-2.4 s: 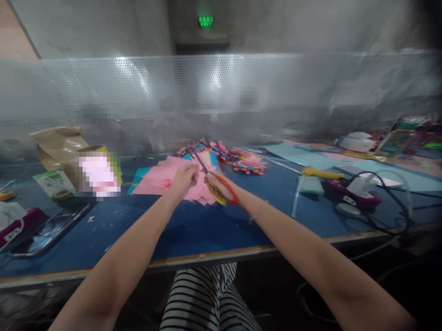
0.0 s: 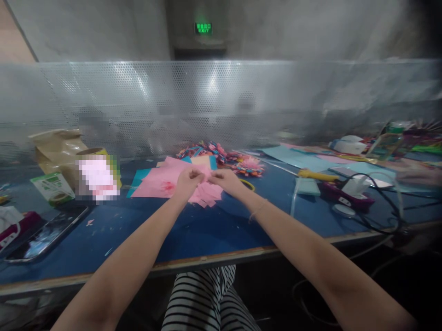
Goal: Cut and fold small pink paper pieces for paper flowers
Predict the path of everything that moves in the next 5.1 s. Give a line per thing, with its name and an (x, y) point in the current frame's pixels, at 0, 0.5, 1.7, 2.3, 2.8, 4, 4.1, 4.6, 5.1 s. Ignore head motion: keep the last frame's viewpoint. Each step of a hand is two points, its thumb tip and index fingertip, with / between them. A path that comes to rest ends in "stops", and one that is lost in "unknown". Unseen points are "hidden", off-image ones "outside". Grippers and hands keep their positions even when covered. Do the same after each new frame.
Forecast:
left hand: (205, 175)/(202, 177) (207, 180)/(206, 180) (206, 176)/(206, 176) (212, 181)/(208, 181) (214, 180)/(210, 182) (216, 189)/(211, 185) (216, 189)/(211, 185) (213, 185)/(208, 182) (209, 175)/(205, 177)
right hand: (209, 179)/(212, 183) (209, 182)/(219, 183) (216, 171)/(212, 170) (209, 174)/(209, 175) (210, 175)/(208, 175) (212, 172)/(212, 174) (212, 171)/(213, 173) (212, 170)/(211, 170) (210, 173)/(212, 177)

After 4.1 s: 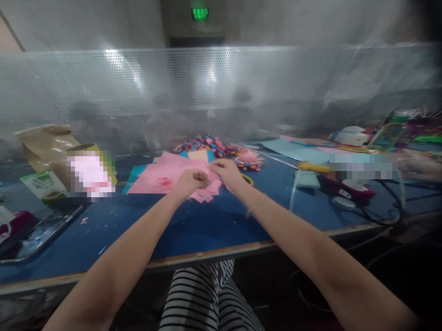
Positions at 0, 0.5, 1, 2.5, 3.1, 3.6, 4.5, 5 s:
left hand: (212, 184)/(207, 180) (209, 180)/(204, 177) (204, 170)/(201, 172) (202, 171)/(199, 173) (201, 168)/(200, 171) (202, 168)/(202, 171) (202, 173)/(202, 168) (204, 173)/(200, 171)
right hand: (208, 166)/(209, 168) (208, 165)/(207, 164) (206, 168)/(208, 172) (203, 178)/(207, 179) (204, 171)/(207, 175) (203, 174)/(209, 177) (206, 169)/(211, 171) (209, 170)/(208, 166)

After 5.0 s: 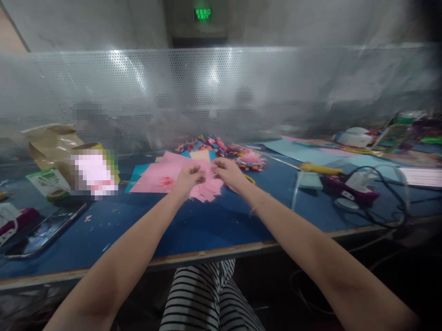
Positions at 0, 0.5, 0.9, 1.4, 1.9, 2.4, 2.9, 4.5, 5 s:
scissors with red and yellow handles: (249, 179) (249, 179) (249, 179) (249, 179) (249, 179) (249, 179) (249, 179) (249, 179) (230, 181)
small pink paper piece: (208, 169) (205, 170) (206, 169) (205, 169) (206, 168) (206, 168) (206, 168) (201, 169) (198, 170)
left hand: (207, 173)/(202, 171) (203, 172)/(203, 166) (201, 168)/(202, 168) (206, 170)/(201, 168) (206, 170)/(201, 169) (207, 170)/(202, 169) (209, 171)/(205, 170) (199, 165)/(197, 169) (202, 166)/(199, 170)
right hand: (211, 170)/(211, 166) (209, 172)/(207, 167) (214, 166)/(210, 166) (210, 169)/(207, 167) (209, 167)/(208, 168) (210, 168)/(208, 166) (208, 170)/(207, 171) (214, 170)/(210, 164) (226, 178)/(232, 171)

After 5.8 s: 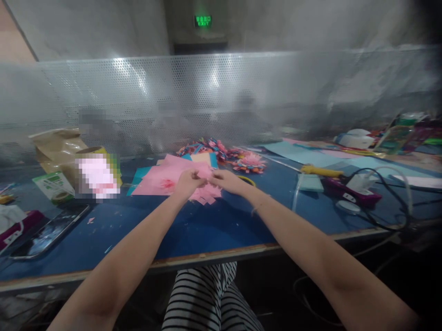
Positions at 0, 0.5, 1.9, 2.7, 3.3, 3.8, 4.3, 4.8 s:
left hand: (207, 180)/(202, 177) (203, 175)/(198, 167) (207, 177)/(204, 175) (207, 184)/(205, 175) (206, 179)/(203, 171) (202, 179)/(204, 175) (205, 174)/(202, 171) (206, 174)/(201, 171)
right hand: (209, 179)/(213, 184) (211, 175)/(210, 178) (206, 180)/(209, 177) (211, 171)/(214, 173) (209, 177)/(210, 173) (212, 178)/(210, 174) (209, 173)/(207, 171) (208, 174)/(208, 171)

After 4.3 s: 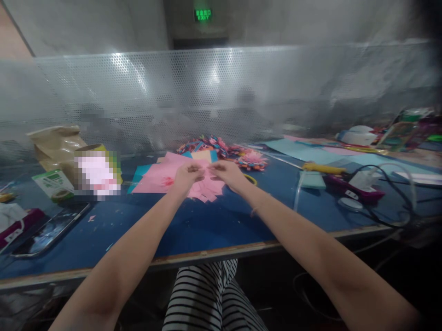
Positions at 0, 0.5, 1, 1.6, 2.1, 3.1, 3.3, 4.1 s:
left hand: (206, 172)/(202, 168) (206, 172)/(202, 168) (206, 174)/(202, 169) (209, 174)/(205, 171) (207, 173)/(205, 172) (207, 175)/(206, 176) (211, 177)/(208, 177) (212, 170)/(210, 174)

